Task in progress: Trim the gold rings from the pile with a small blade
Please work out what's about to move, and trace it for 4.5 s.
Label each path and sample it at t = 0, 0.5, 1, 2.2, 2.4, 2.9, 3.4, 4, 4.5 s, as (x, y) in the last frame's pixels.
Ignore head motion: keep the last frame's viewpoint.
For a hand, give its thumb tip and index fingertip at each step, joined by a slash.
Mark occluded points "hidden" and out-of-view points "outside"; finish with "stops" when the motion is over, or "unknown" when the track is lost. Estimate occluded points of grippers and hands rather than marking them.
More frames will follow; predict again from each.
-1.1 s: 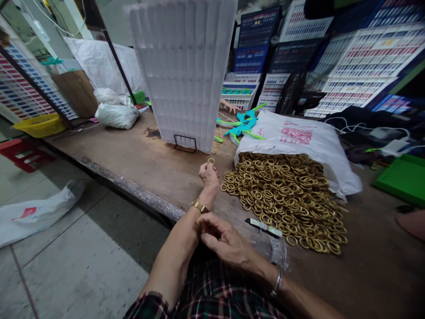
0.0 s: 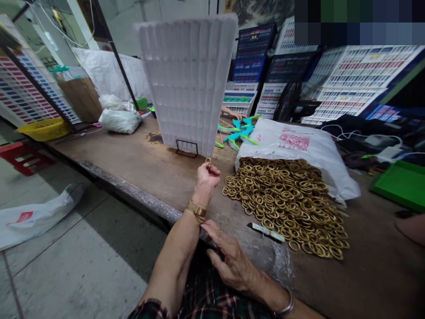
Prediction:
gold ring: (209, 160) (211, 162) (220, 168) (226, 177) (225, 179) (226, 173) (227, 191) (227, 207) hidden
small blade with white handle: (266, 231) (266, 231) (266, 231) (266, 231) (266, 231) (266, 231) (266, 231) (261, 229) (292, 230)
left hand: (210, 163)/(208, 166) (211, 165)/(209, 168) (221, 171)/(219, 174) (227, 180)/(224, 183) (226, 181)/(224, 183) (227, 173)/(226, 178) (228, 186)/(226, 189) (227, 211)/(227, 205) (229, 211)/(229, 216)
right hand: (214, 251)/(202, 225) (215, 247)/(205, 224) (216, 230)/(215, 228) (212, 226)/(212, 229) (214, 227)/(212, 229) (219, 230)/(214, 230) (257, 231)/(251, 225) (270, 234)/(263, 226) (291, 233)/(289, 223)

